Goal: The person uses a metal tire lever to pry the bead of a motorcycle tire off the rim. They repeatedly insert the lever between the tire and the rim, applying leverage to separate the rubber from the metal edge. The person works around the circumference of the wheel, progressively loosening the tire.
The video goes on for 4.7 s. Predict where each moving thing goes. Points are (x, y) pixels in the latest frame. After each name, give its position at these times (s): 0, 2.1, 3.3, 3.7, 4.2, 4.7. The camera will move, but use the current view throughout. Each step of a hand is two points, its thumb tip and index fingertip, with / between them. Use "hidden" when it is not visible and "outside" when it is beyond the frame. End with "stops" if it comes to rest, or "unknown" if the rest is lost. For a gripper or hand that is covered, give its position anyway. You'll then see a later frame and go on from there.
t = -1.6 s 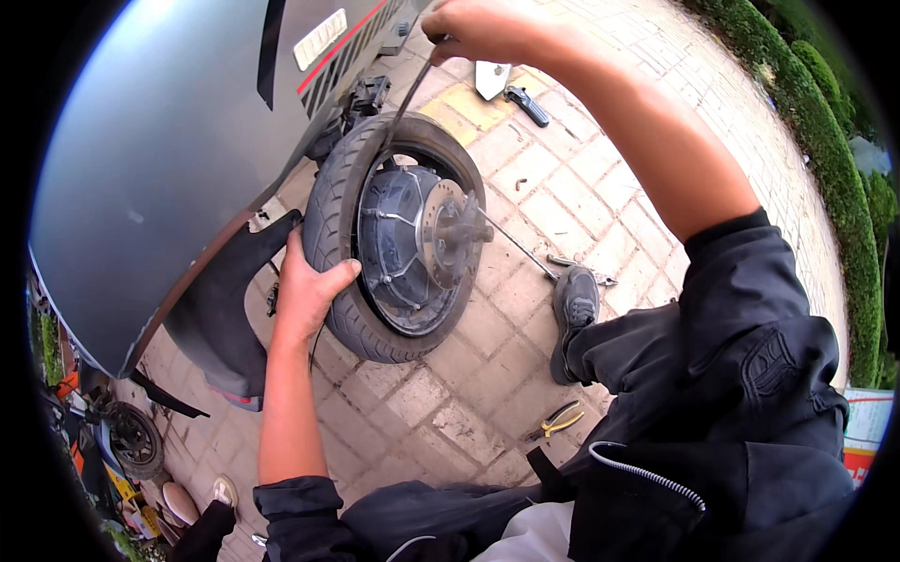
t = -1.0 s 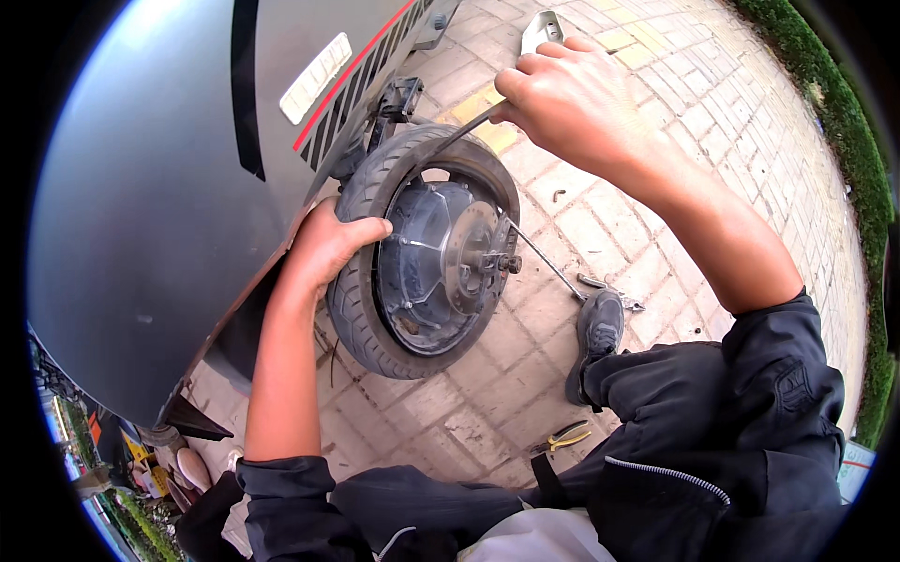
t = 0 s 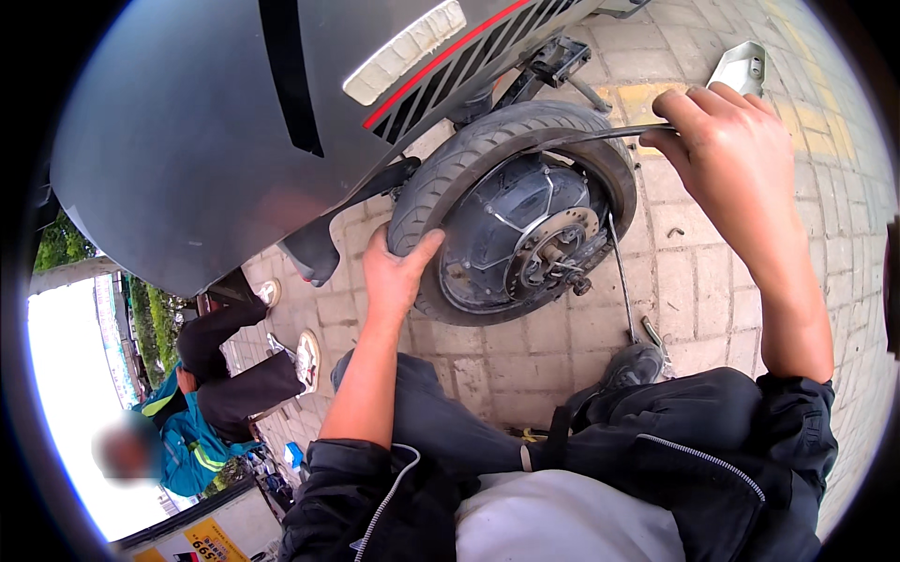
motorcycle wheel with black tire and hub motor: (512, 215) (522, 212) (504, 230) (506, 229) (496, 238) (499, 234)
short flat metal tire lever: (607, 133) (663, 108) (518, 215) (523, 254) (548, 218) (630, 214)
left hand: (438, 232)/(411, 223) (532, 176)/(503, 149) (504, 174)/(486, 147) (517, 170)/(496, 129) (492, 198)/(480, 153) (493, 196)/(483, 148)
right hand: (660, 136)/(680, 123) (732, 138)/(738, 108) (495, 260)/(475, 270) (506, 287)/(487, 293) (551, 238)/(527, 244) (632, 271)/(647, 244)

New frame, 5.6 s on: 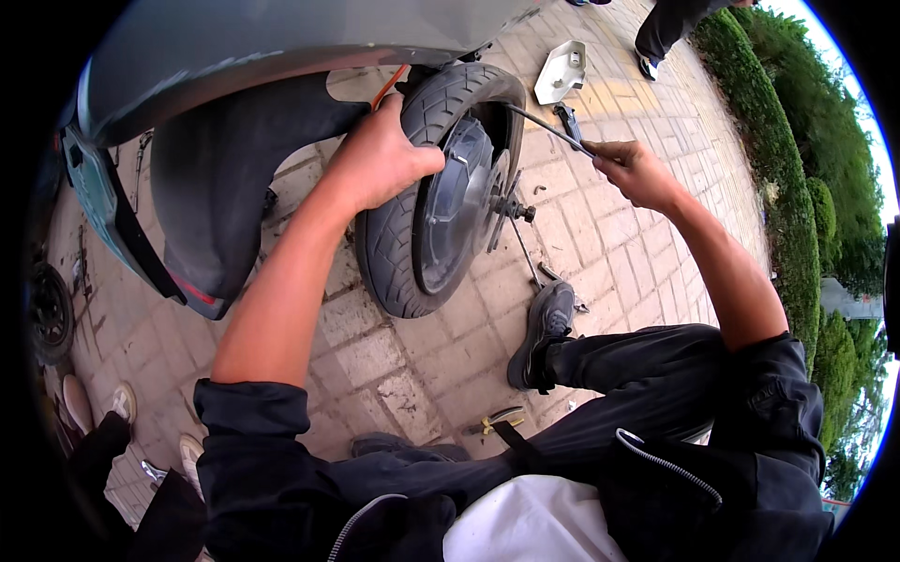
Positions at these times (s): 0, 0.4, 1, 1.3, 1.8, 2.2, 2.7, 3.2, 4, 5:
motorcycle wheel with black tire and hub motor: (440, 190) (441, 190) (436, 190) (437, 190) (436, 202) (448, 206) (441, 207) (442, 201) (444, 201) (449, 202)
short flat metal tire lever: (554, 131) (556, 125) (571, 98) (578, 100) (610, 113) (631, 125) (649, 120) (626, 116) (564, 142) (573, 260)
left hand: (432, 156)/(393, 98) (431, 157)/(390, 100) (412, 176)/(386, 114) (414, 179)/(379, 114) (417, 189)/(369, 136) (468, 168)/(428, 121) (442, 179)/(407, 132) (439, 168)/(414, 139) (462, 166)/(417, 131) (454, 179)/(409, 126)
right hand: (595, 165)/(586, 152) (595, 154)/(586, 139) (619, 105)/(632, 103) (621, 110)/(634, 107) (647, 122)/(668, 116) (664, 133)/(680, 126) (667, 123)/(672, 119) (634, 123)/(646, 116) (564, 159)/(567, 155) (540, 199)/(529, 136)

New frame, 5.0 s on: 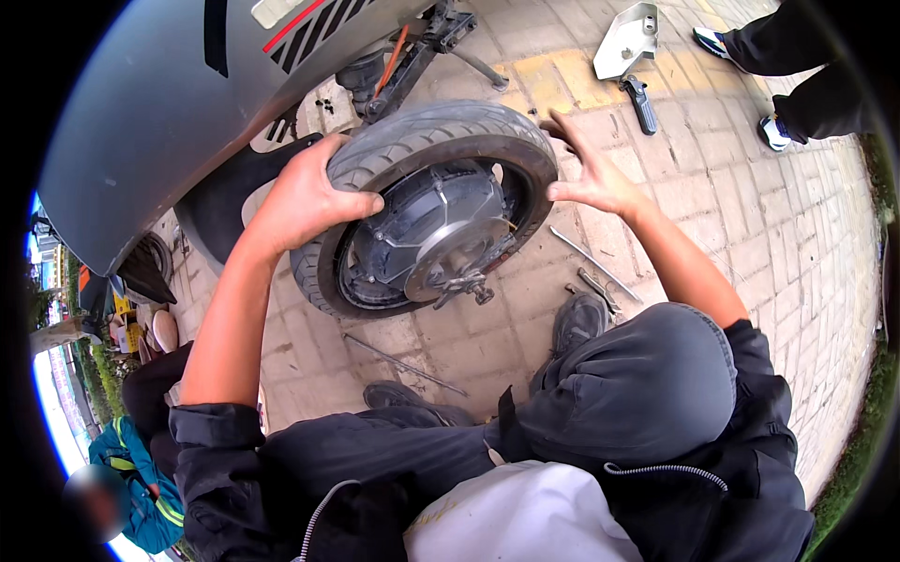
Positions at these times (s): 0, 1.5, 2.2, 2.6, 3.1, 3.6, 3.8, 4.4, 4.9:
motorcycle wheel with black tire and hub motor: (426, 211) (424, 178) (418, 168) stops
left hand: (375, 206)/(358, 148) (333, 234)/(318, 174) (395, 307)/(421, 272) (422, 315)/(444, 293) (421, 311)/(457, 285) (422, 311)/(466, 282) (421, 327)/(462, 298) (362, 346)/(364, 344) (373, 355)/(376, 351)
right hand: (547, 203)/(551, 124) (421, 138)/(389, 98) (407, 205)/(401, 175) (441, 300)/(416, 276) (409, 288)/(402, 284) (397, 271)/(410, 282) (400, 288)/(412, 284) (470, 372)/(487, 358) (446, 389)/(459, 382)

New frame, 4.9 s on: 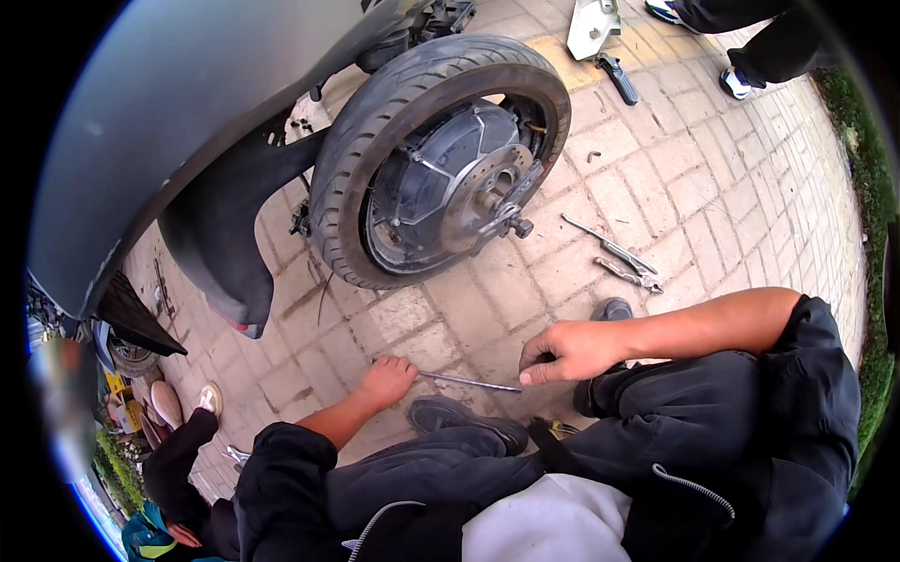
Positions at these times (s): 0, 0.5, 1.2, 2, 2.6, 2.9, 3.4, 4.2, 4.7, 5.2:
long twisted steel pry bar: (457, 379) (474, 376) (573, 257) (490, 242) (455, 228) (443, 221) (563, 192) (667, 84) (650, 32) outside
left hand: (406, 379)/(407, 374) (408, 377)/(409, 374) (486, 358)/(481, 342) (378, 188)/(323, 145) (381, 179)/(339, 146) (386, 179)/(342, 144) (384, 197)/(341, 156) (388, 201)/(354, 155) (387, 200)/(355, 154) (378, 212)/(358, 165)
right hand: (526, 385)/(529, 377) (566, 357)/(565, 350) (516, 315)/(507, 311) (479, 233)/(450, 251) (453, 209)/(420, 225) (448, 193)/(413, 209) (567, 212)/(556, 174) (647, 93)/(600, 79) (636, 29)/(591, 28) outside

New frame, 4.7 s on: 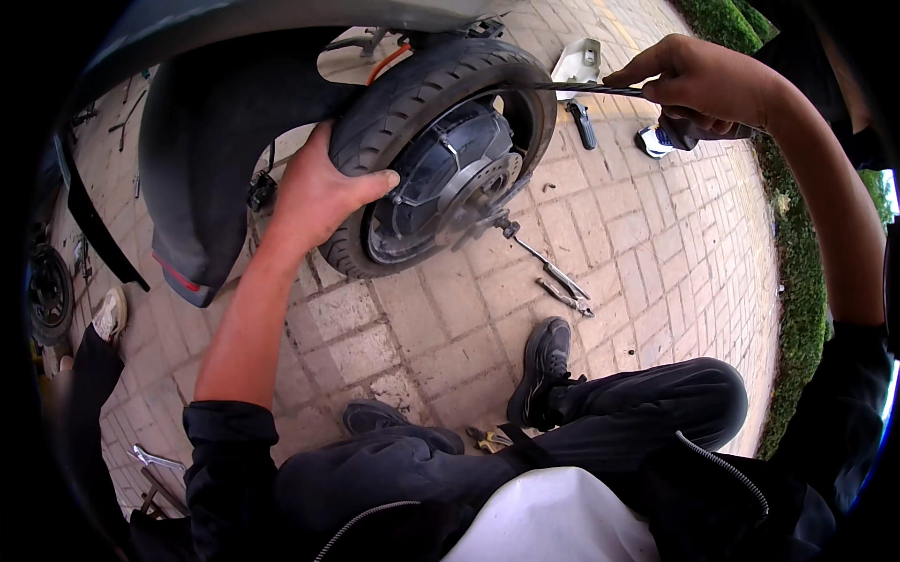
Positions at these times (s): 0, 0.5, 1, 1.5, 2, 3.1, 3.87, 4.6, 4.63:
long twisted steel pry bar: (640, 93) (637, 27) (636, 20) (630, 19) (633, 21) (570, 158) (464, 229) (432, 186) (433, 186)
left hand: (389, 177)/(359, 125) (377, 187)/(357, 137) (372, 178)/(360, 135) (356, 240)/(332, 191) (366, 221)/(321, 173) (451, 102)/(433, 67) (471, 103)/(439, 75) (475, 101)/(428, 72) (474, 101)/(429, 71)
right hand: (656, 93)/(617, 81) (638, 40)/(657, 34) (631, 32)/(647, 24) (629, 32)/(645, 24) (628, 36)/(643, 24) (576, 173)/(577, 178) (484, 195)/(460, 192) (462, 160)/(441, 152) (462, 158)/(442, 150)

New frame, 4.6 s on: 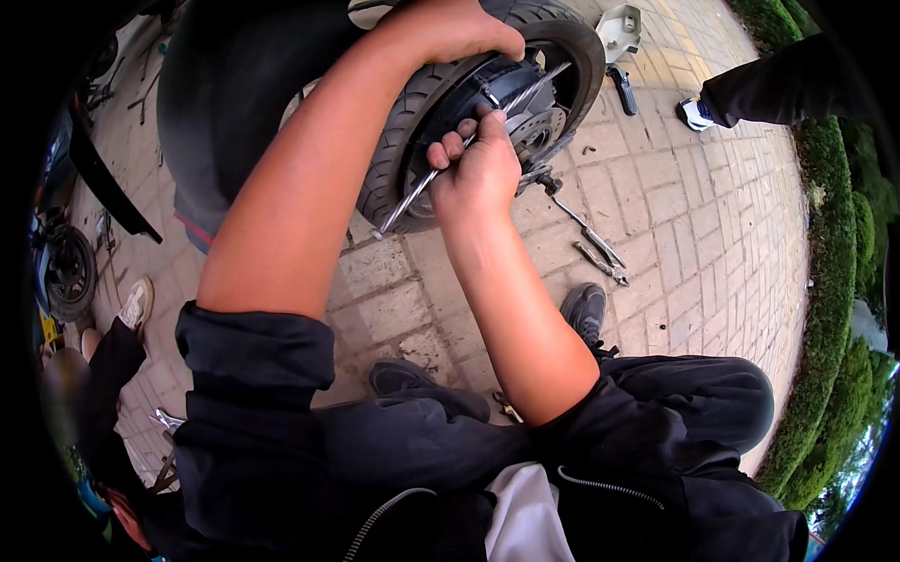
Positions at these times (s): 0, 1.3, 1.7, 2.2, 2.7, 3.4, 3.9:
motorcycle wheel with black tire and hub motor: (482, 115) (479, 111) (479, 111) (479, 109) (489, 105) (505, 98) (498, 97)
long twisted steel pry bar: (470, 140) (675, 150) (685, 146) (699, 106) (695, 61) (683, 31) (683, 42)
left hand: (513, 54)/(463, 25) (505, 53)/(486, 2) (504, 52)/(482, 4) (508, 56)/(486, 4) (497, 62)/(484, 2) (479, 69)/(433, 32) (447, 86)/(398, 22)
right hand: (500, 112)/(478, 104) (674, 153)/(653, 128) (677, 143)/(656, 120) (703, 113)/(671, 94) (698, 60)/(702, 64) (676, 43)/(699, 41) (679, 50)/(691, 40)

